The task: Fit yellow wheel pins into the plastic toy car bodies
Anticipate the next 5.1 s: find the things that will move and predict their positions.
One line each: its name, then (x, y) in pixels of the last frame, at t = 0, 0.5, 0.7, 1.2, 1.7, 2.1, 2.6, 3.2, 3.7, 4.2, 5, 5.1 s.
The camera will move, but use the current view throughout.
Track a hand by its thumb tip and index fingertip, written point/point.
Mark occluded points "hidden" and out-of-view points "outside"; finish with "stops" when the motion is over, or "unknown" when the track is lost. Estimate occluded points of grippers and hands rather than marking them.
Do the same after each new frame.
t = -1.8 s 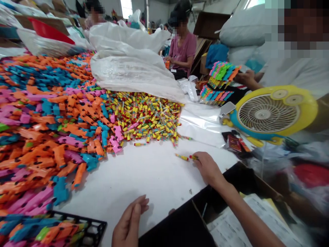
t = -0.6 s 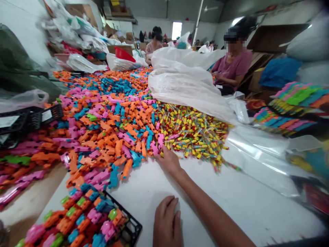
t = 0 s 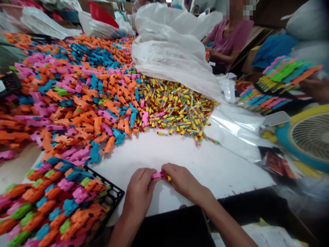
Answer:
pink toy car body: (157, 176) (161, 179) (155, 184) (154, 185) (151, 187) (162, 183) (174, 148) (174, 149) (170, 165) (187, 152) (193, 151) (193, 151)
blue toy car body: hidden hidden hidden hidden hidden hidden hidden (137, 150) (138, 155) (135, 151) (145, 163) (149, 167)
bunch of yellow pins with red tips: (167, 177) (174, 177) (173, 183) (171, 182) (166, 192) (173, 190) (186, 156) (187, 154) (181, 170) (200, 159) (155, 165) (159, 166)
left hand: (157, 176)/(157, 170) (161, 186)/(159, 175) (156, 187)/(157, 182) (154, 187)/(156, 184) (152, 188)/(154, 189) (156, 175)/(156, 175) (134, 142)/(127, 132) (144, 158)/(141, 148) (169, 166)/(169, 160) (153, 160)/(150, 151) (146, 172)/(145, 160) (149, 172)/(147, 158)
right hand: (167, 176)/(163, 174) (165, 182)/(163, 179) (166, 184)/(164, 177) (166, 183)/(160, 179) (161, 193)/(159, 185) (168, 185)/(170, 185) (185, 156)/(182, 150) (185, 154)/(184, 153) (179, 168)/(174, 167) (195, 158)/(192, 152) (152, 171)/(153, 165) (154, 172)/(153, 165)

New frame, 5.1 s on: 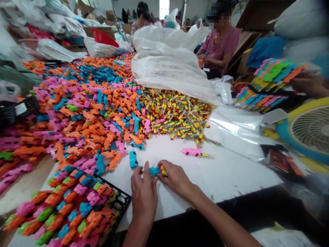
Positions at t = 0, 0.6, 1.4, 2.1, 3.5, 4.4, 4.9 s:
blue toy car body: (153, 171) (160, 177) (161, 182) (165, 184) (195, 162) (208, 155) (208, 155)
blue toy car body: (133, 159) (133, 159) (133, 159) (133, 159) (147, 162) (153, 167) (154, 167)
bunch of yellow pins with red tips: (163, 170) (174, 174) (174, 181) (174, 187) hidden hidden hidden
bunch of yellow pins with red tips: hidden hidden hidden hidden hidden (185, 142) (175, 147)
left hand: (153, 176)/(150, 163) (160, 180)/(160, 175) (160, 183)/(162, 178) (162, 184)/(166, 183) (155, 176)/(153, 165) (148, 177)/(147, 167) (149, 167)/(144, 160)
right hand: (158, 176)/(157, 169) (172, 176)/(170, 174) (169, 183)/(166, 182) (171, 186)/(171, 187) (209, 169)/(198, 158) (188, 144)/(181, 140) (180, 147)/(171, 145)

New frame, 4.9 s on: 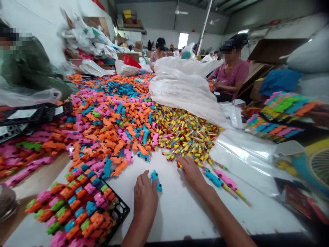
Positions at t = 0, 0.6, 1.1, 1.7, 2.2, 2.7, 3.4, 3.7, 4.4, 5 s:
blue toy car body: (156, 181) (159, 191) (153, 190) (161, 191) (163, 196) (163, 197) (172, 209) (183, 201) (194, 168) (198, 172)
orange toy car body: (142, 150) (142, 150) (142, 150) (142, 150) (142, 150) (142, 150) (142, 150) (142, 150) (148, 166) (159, 184)
blue toy car body: (143, 156) (143, 156) (143, 156) (143, 156) (143, 156) (143, 156) (143, 156) (143, 156) (155, 176) (165, 182)
bunch of yellow pins with red tips: (179, 164) (176, 169) (175, 167) (178, 189) (177, 200) (177, 202) (181, 221) (197, 213) (188, 180) (179, 188)
left hand: (152, 180)/(148, 172) (157, 194)/(160, 186) (153, 184)/(157, 184) (163, 195)/(165, 190) (163, 197)/(164, 199) (164, 199)/(165, 201) (173, 205)/(170, 213) (174, 195)/(175, 194) (147, 185)/(156, 170) (164, 186)/(162, 173)
right hand: (185, 165)/(176, 161) (179, 167)/(172, 164) (179, 165)/(173, 164) (173, 189)/(169, 186) (178, 196)/(167, 194) (178, 199)/(167, 196) (178, 211)/(177, 214) (197, 203)/(193, 201) (193, 181)/(184, 173) (173, 189)/(171, 182)

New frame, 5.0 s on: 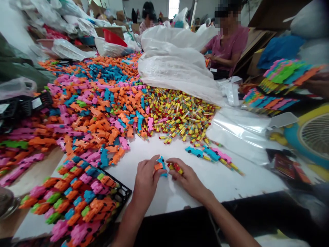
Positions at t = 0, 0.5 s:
orange toy car body: (157, 167) (159, 173)
left hand: (162, 168)/(159, 157) (162, 176)/(162, 171)

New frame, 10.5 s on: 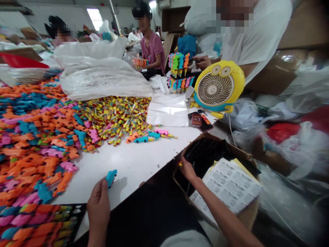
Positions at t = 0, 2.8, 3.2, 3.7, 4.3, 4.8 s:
blue toy car body: (111, 178) (98, 192) (98, 201) (101, 209) (115, 211) (121, 207)
bunch of yellow pins with red tips: (180, 165) (111, 180) (114, 187) (116, 198) (127, 209) (132, 205)
left hand: (106, 182)/(108, 178) (102, 191)/(106, 186) (98, 202)/(102, 198) (100, 210)/(106, 206) (112, 208)/(119, 212) (118, 201)/(121, 211)
right hand: (182, 167)/(178, 160) (100, 185)/(105, 186) (109, 192)/(105, 192) (112, 201)/(106, 204) (122, 212)/(128, 206) (126, 209)/(132, 206)

